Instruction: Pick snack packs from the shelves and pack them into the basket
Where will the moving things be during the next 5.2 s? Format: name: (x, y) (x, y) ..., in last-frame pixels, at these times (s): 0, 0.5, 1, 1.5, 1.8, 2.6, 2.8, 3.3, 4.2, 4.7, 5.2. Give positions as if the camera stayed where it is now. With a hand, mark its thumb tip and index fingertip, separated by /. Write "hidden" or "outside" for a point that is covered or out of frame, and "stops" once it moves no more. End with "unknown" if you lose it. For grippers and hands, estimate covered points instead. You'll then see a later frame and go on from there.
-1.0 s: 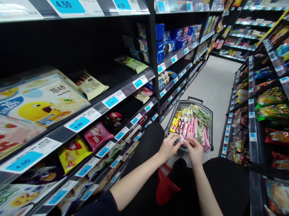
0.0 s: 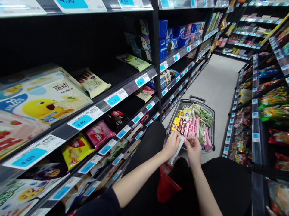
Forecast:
white wrapped wafer bar: (177, 150) (178, 146) (182, 143) (184, 147) (184, 146) (181, 148) (189, 143) (190, 145) (193, 141) (194, 144) (196, 141)
left hand: (179, 136)/(182, 138) (185, 144)/(184, 138) (185, 147)/(186, 141) (185, 145)/(186, 145) (185, 144)/(185, 145) (184, 146)/(183, 145) (179, 145)/(182, 143) (177, 147)/(183, 145) (180, 143)/(180, 140) (180, 145)/(183, 145) (182, 145)/(183, 142)
right hand: (185, 139)/(187, 140) (188, 139)/(190, 139) (185, 143)/(183, 142) (187, 143)/(186, 145) (188, 142)/(188, 144) (192, 140)/(192, 142) (202, 139)/(202, 141) (202, 139)/(202, 142) (209, 139)/(208, 141) (209, 139)/(209, 142) (211, 139)/(211, 141)

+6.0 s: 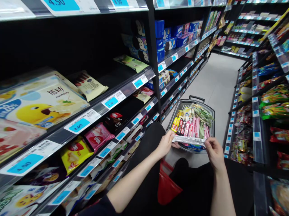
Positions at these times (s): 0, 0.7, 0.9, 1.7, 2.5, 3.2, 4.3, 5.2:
white wrapped wafer bar: (189, 140) (190, 142) (190, 145) (185, 144) (188, 140) (188, 139) (182, 151) hidden
left hand: (175, 134)/(175, 137) (175, 134)/(173, 137) (176, 137)/(172, 138) (173, 138)/(171, 131) (174, 134)/(172, 135) (175, 135)/(174, 129) (176, 147)/(177, 145) (178, 115)/(172, 114)
right hand: (205, 141)/(206, 143) (207, 142)/(210, 141) (208, 144)/(212, 145) (198, 143)/(199, 146) (202, 141)/(204, 142) (202, 142)/(203, 142) (187, 148)/(184, 151) (201, 148)/(200, 151)

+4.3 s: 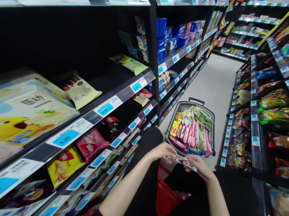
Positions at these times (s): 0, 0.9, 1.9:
grey shopping basket with snacks: (191, 128) (192, 128) (209, 136)
white wrapped wafer bar: (183, 161) hidden (187, 112)
left hand: (177, 157)/(178, 154) (177, 118)/(171, 116) (185, 118)/(183, 117)
right hand: (189, 157)/(185, 160) (201, 153)/(199, 155) (232, 151)/(234, 152)

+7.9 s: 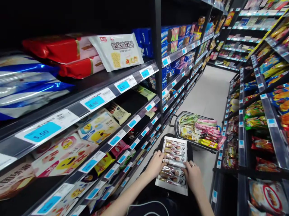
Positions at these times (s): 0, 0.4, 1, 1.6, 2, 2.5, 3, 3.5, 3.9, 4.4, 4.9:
white wrapped wafer bar: (174, 163) (184, 157) (191, 165) (191, 177) (186, 177) (189, 176) (190, 179) (189, 184) (189, 179) (191, 166) (192, 172)
left hand: (164, 162)/(166, 160) (177, 158)/(174, 153) (184, 166)/(185, 159) (182, 173)/(183, 171) (179, 178)/(180, 172) (188, 182)/(193, 170) (193, 175)/(194, 175) (193, 171)/(193, 173) (193, 169)/(192, 169) (189, 158)/(191, 162) (191, 174)/(192, 169)
right hand: (185, 167)/(183, 166) (200, 168)/(200, 161) (208, 176)/(209, 169) (209, 191)/(205, 181) (206, 191)/(203, 182) (194, 182)/(193, 173) (196, 174)/(194, 166) (197, 171)/(195, 163) (198, 167)/(197, 163) (198, 164)/(196, 164) (202, 164)/(199, 163)

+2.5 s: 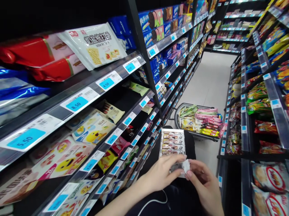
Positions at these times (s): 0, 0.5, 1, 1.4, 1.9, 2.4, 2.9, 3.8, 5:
white wrapped wafer bar: (183, 167) (183, 169) (183, 175) (184, 170) (185, 157) (187, 162) (186, 166) (188, 164) hidden
left hand: (182, 173)/(187, 161) (186, 166)/(187, 166) (186, 161)/(188, 163) (187, 160)/(187, 160) (183, 149)/(186, 153) (185, 165)/(187, 159) (178, 167)/(182, 163) (172, 162)/(172, 163) (168, 168)/(167, 166)
right hand: (187, 172)/(187, 164) (189, 164)/(189, 157) (190, 161)/(189, 154) (192, 157)/(192, 154) (192, 155)/(191, 154) (197, 154)/(194, 153) (201, 159)/(200, 159) (206, 157)/(204, 157) unknown

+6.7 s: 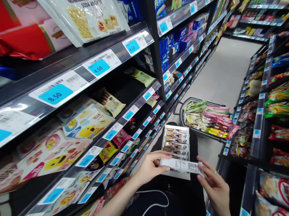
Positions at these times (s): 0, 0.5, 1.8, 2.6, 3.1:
white wrapped wafer bar: (182, 166) (184, 169) (178, 208) (180, 175) (180, 172)
left hand: (170, 169)/(171, 160) (169, 167)/(173, 164) (163, 196)/(172, 196) (174, 173)/(173, 172) (171, 165)/(169, 165)
right hand: (199, 176)/(198, 167) (200, 180)/(199, 173) (194, 206)/(194, 215) (206, 187)/(194, 178) (201, 189)/(198, 182)

